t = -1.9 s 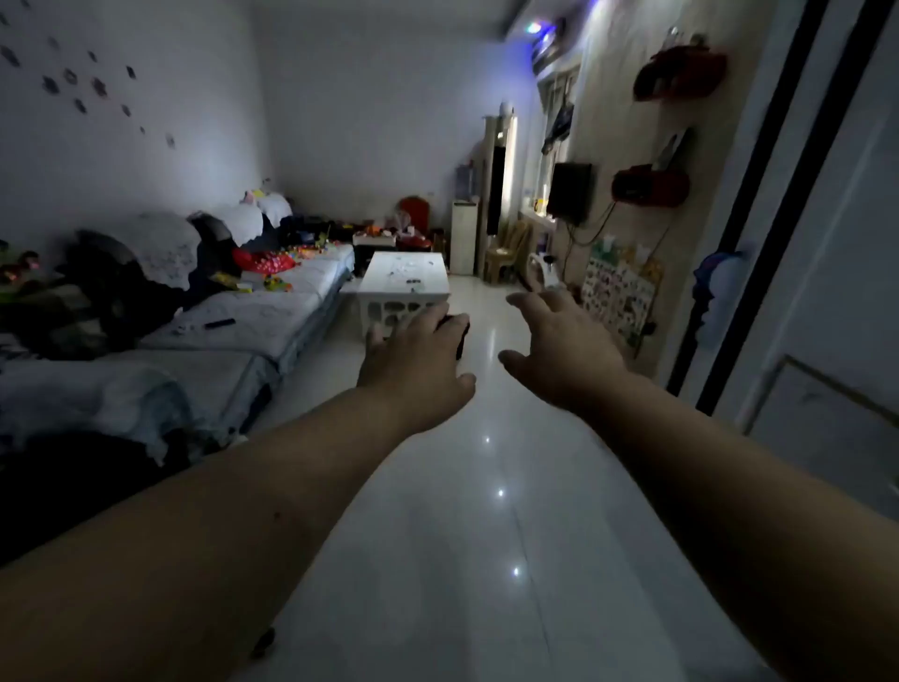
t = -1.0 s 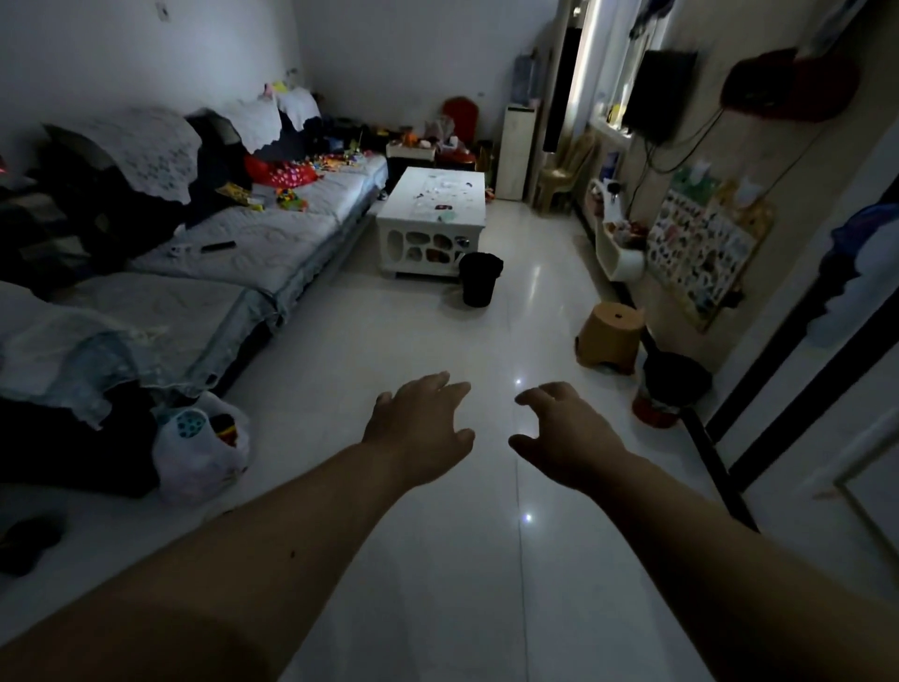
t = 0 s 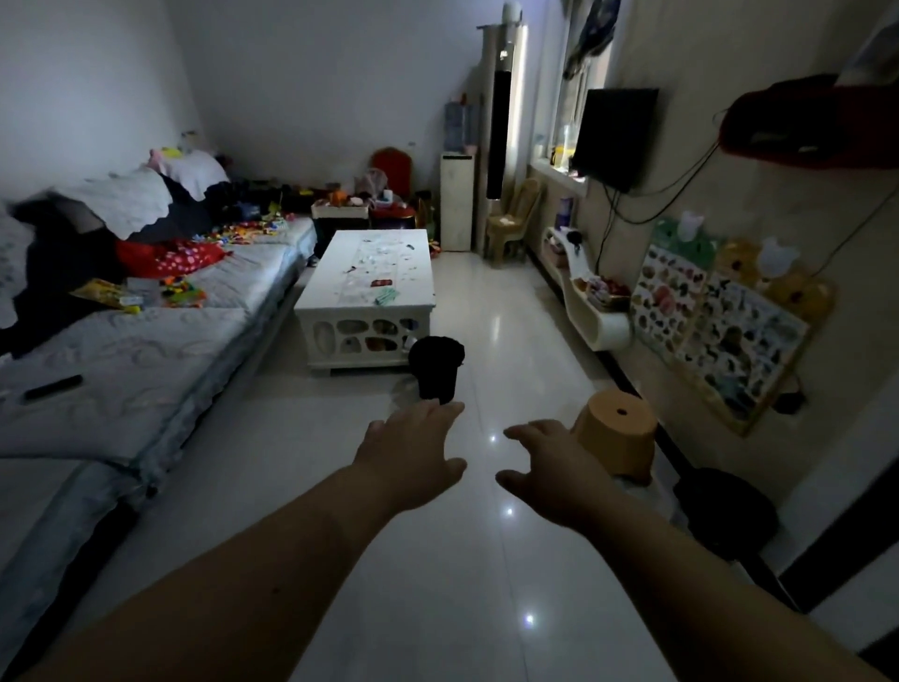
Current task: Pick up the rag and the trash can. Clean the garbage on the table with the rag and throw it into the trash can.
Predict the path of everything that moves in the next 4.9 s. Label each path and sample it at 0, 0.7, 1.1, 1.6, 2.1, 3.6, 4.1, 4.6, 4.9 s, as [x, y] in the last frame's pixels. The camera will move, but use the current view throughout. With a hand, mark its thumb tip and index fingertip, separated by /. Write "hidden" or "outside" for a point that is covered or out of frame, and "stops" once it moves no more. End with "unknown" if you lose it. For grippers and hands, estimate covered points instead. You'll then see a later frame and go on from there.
left hand: [466, 458]/[458, 393] [476, 277]/[474, 252] [488, 236]/[486, 219] [500, 207]/[492, 197] [465, 206]/[457, 199] [428, 270]/[418, 279] [441, 323]/[441, 334] [454, 357]/[461, 363] [446, 347]/[449, 352]
right hand: [495, 471]/[505, 422] [485, 276]/[488, 261] [494, 235]/[497, 226] [509, 210]/[507, 202] [473, 203]/[469, 198] [413, 267]/[400, 269] [396, 295]/[388, 297] [386, 302]/[374, 300] [384, 300]/[381, 300]

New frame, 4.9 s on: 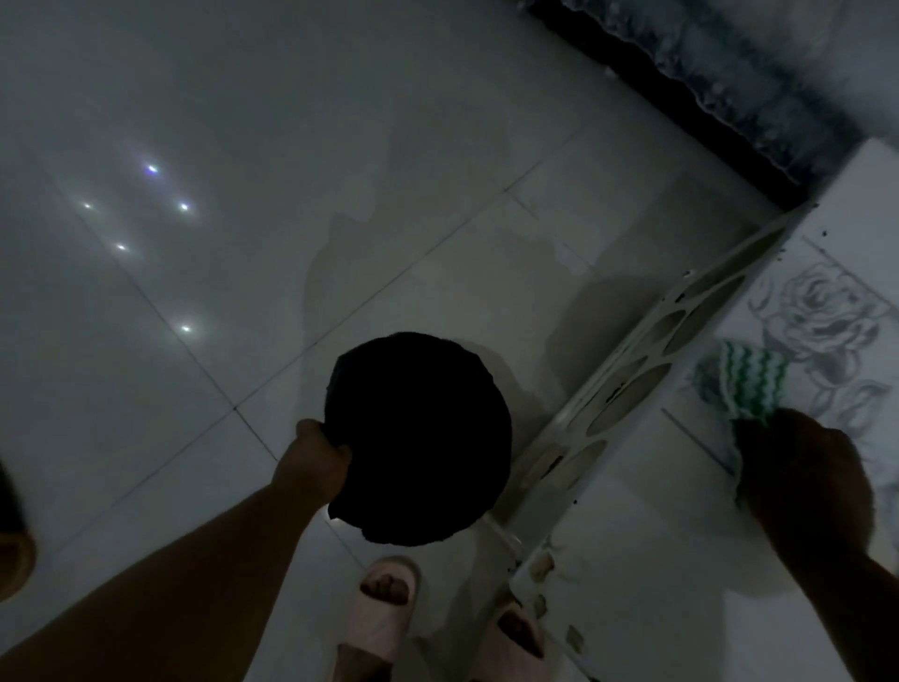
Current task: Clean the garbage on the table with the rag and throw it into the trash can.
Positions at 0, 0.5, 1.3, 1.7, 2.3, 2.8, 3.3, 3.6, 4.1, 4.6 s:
black-lined trash can: [417, 437] [345, 454] outside outside outside outside outside outside outside outside
green and white striped rag: [750, 387] [777, 474] hidden hidden hidden hidden outside outside outside outside
left hand: [340, 444]/[324, 438] [205, 510]/[171, 531] unknown
right hand: [742, 424]/[765, 436] [802, 462]/[807, 440] unknown

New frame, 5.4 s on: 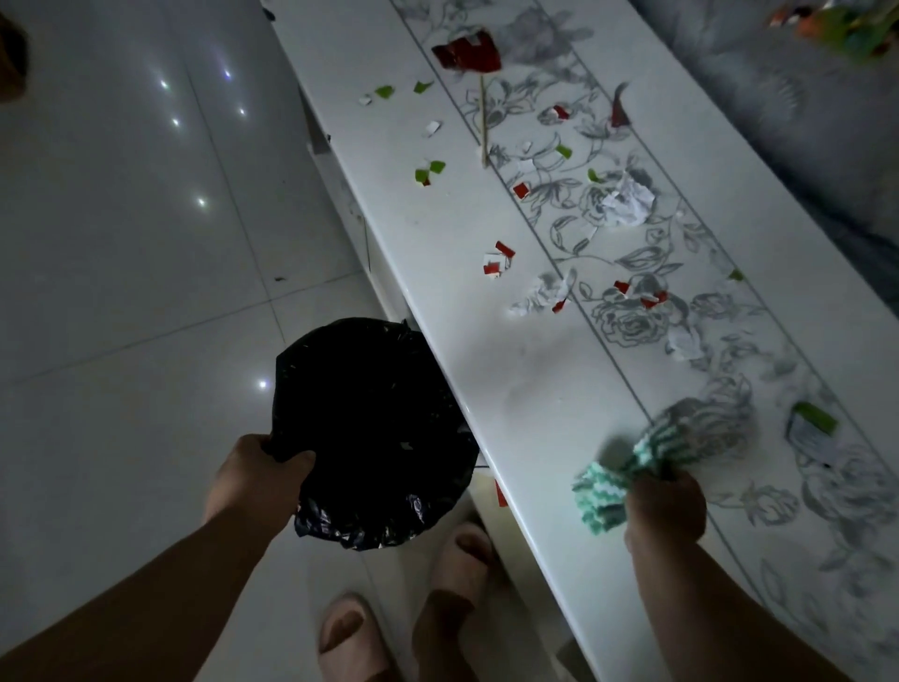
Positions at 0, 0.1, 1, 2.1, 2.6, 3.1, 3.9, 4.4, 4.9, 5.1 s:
black-lined trash can: [374, 432] [374, 419] [348, 358] [310, 312] [284, 230] [289, 220] [289, 219] [268, 203] [248, 145] [260, 142]
green and white striped rag: [628, 471] [621, 443] [558, 294] [397, 281] [540, 297] [528, 192] [366, 181] [351, 167] [515, 169] [486, 120]
left hand: [309, 448]/[294, 458] [309, 437]/[294, 450] [295, 381]/[274, 380] [257, 329]/[240, 336] [228, 241]/[218, 248] [235, 220]/[215, 224] [232, 217]/[215, 227] [210, 200]/[196, 208] [196, 138]/[176, 148] [211, 131]/[191, 141]
right hand: [649, 477]/[653, 471] [641, 445]/[647, 444] [569, 282]/[562, 257] [428, 260]/[402, 239] [552, 289]/[552, 300] [539, 180]/[546, 190] [380, 173]/[376, 161] [372, 144]/[374, 139] [507, 165]/[527, 177] [492, 101]/[504, 113]

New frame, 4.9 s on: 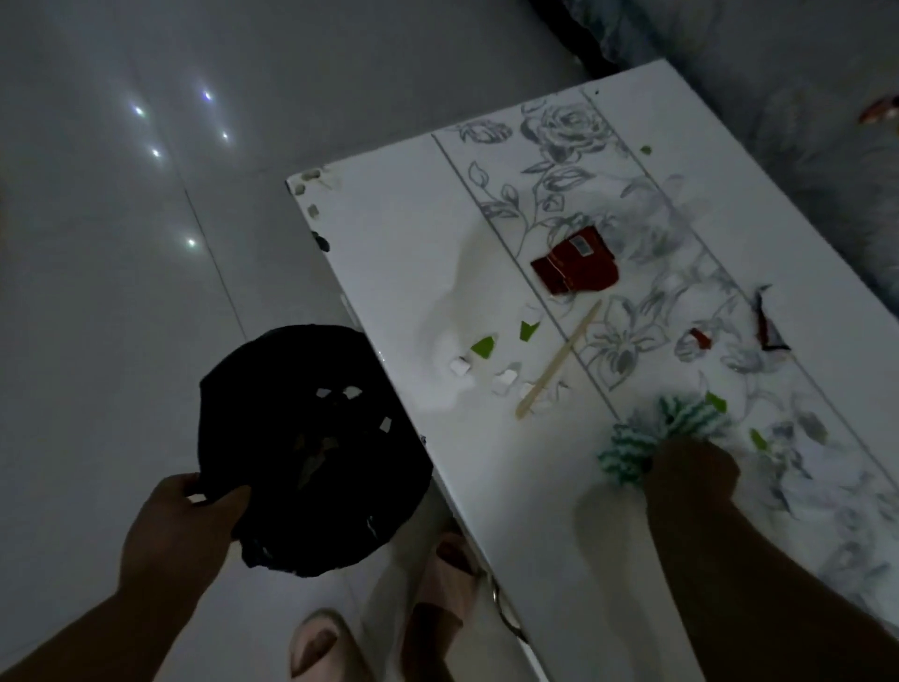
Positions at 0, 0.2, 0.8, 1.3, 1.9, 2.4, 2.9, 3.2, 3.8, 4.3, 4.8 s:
black-lined trash can: [312, 449] [325, 435] [325, 424] [325, 422] [318, 369] [311, 358] [277, 343] [229, 319] [125, 91] outside outside
green and white striped rag: [657, 436] [614, 368] [430, 370] [397, 378] [619, 292] [458, 266] [328, 307] [308, 293] [353, 137] outside outside
torn red carton piece: [576, 263] [576, 263] [576, 263] [576, 263] [576, 263] [420, 312] hidden hidden hidden hidden hidden
wooden stick: [559, 359] [559, 359] [401, 385] hidden hidden hidden hidden hidden hidden hidden hidden
left hand: [249, 482]/[217, 478] [265, 460]/[235, 458] [268, 449]/[242, 443] [268, 449]/[241, 445] [278, 389]/[253, 388] [264, 372]/[244, 368] [218, 351]/[202, 356] [165, 321]/[150, 324] [54, 97]/[11, 74] outside outside
right hand: [651, 438]/[672, 443] [627, 353]/[635, 355] [439, 360]/[450, 331] [411, 359]/[411, 330] [627, 296]/[635, 303] [475, 257]/[465, 231] [345, 295]/[338, 285] [331, 281]/[326, 261] [364, 120]/[368, 114] outside outside

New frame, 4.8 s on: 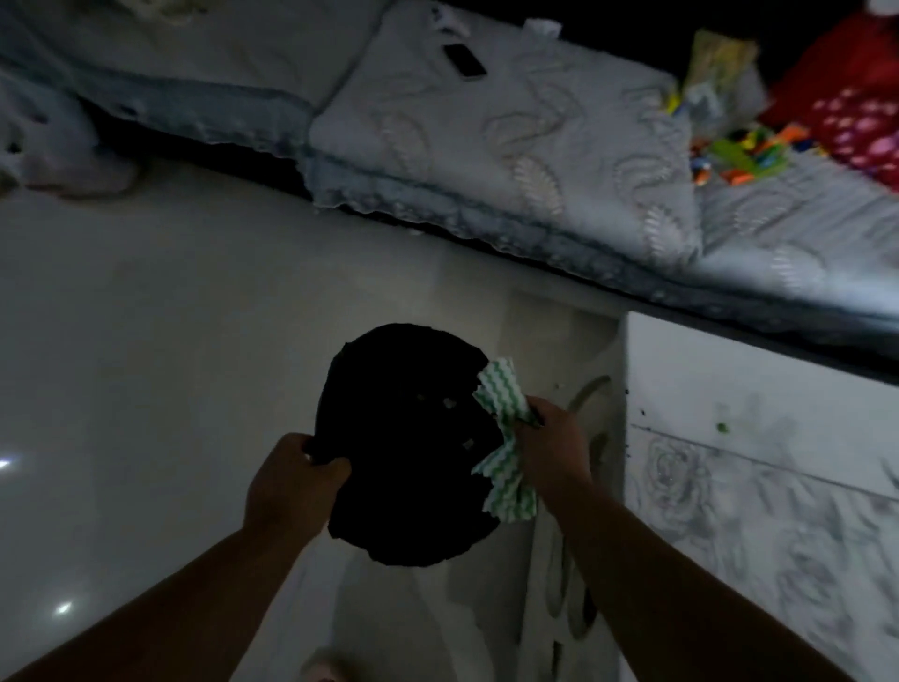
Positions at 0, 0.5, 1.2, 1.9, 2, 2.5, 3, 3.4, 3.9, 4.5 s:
black-lined trash can: [409, 444] [526, 373] [562, 360] [544, 343] [548, 340] [563, 299] [624, 261] [705, 283] [786, 297] [842, 347]
green and white striped rag: [506, 440] [647, 410] [757, 446] [562, 348] [552, 340] [673, 375] [715, 402] [771, 423] [793, 437] [885, 570]
left hand: [343, 455]/[325, 451] [486, 352]/[466, 343] [540, 340]/[522, 336] [523, 323]/[511, 316] [521, 316]/[512, 308] [529, 275]/[527, 263] [600, 232]/[594, 229] [695, 246]/[690, 240] [771, 261]/[760, 261] [837, 309]/[832, 305]
right hand: [519, 422]/[505, 402] [661, 415]/[665, 397] [767, 450]/[768, 442] [583, 350]/[581, 337] [576, 341]/[571, 327] [686, 372]/[689, 371] [735, 403]/[727, 415] [787, 421]/[763, 435] [801, 431]/[781, 444] [886, 562]/[866, 573]

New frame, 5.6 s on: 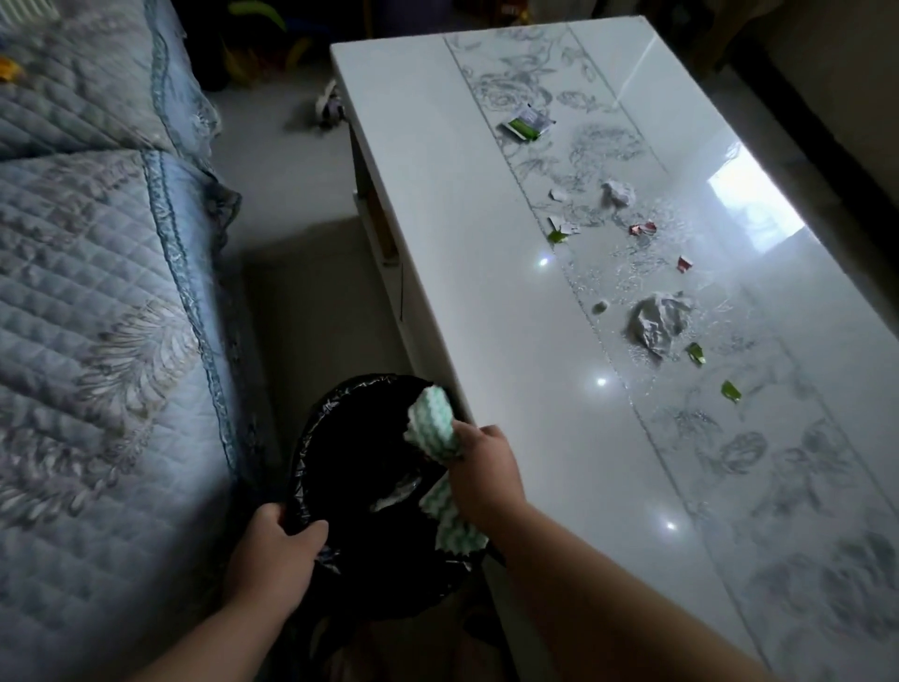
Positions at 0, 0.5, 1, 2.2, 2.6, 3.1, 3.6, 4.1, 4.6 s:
black-lined trash can: [385, 495] [364, 406] [341, 368] [341, 340] [339, 298] [327, 294] [339, 287] stops
green and white striped rag: [444, 467] [694, 442] [715, 358] [400, 322] [557, 287] [593, 254] [622, 226] [548, 235] [447, 242]
curved foil wrapper strip: [396, 494] [376, 416] [380, 365] [340, 368] [337, 328] [352, 281] [359, 276] [343, 292] [332, 304]
large crumpled white tissue: [660, 322] [660, 322] [660, 322] [378, 367] [371, 329] [372, 297] [377, 297] [371, 306] [366, 317]
left hand: [323, 520]/[303, 519] [307, 432]/[292, 436] [296, 399]/[287, 406] [281, 351]/[266, 347] [281, 309]/[268, 306] [277, 294]/[259, 305] [293, 289]/[278, 296] [282, 286]/[255, 280] [275, 288]/[249, 281]
right hand: [457, 449]/[444, 424] [709, 458]/[738, 442] [713, 354]/[728, 357] [420, 313]/[407, 288] [569, 293]/[572, 268] unknown

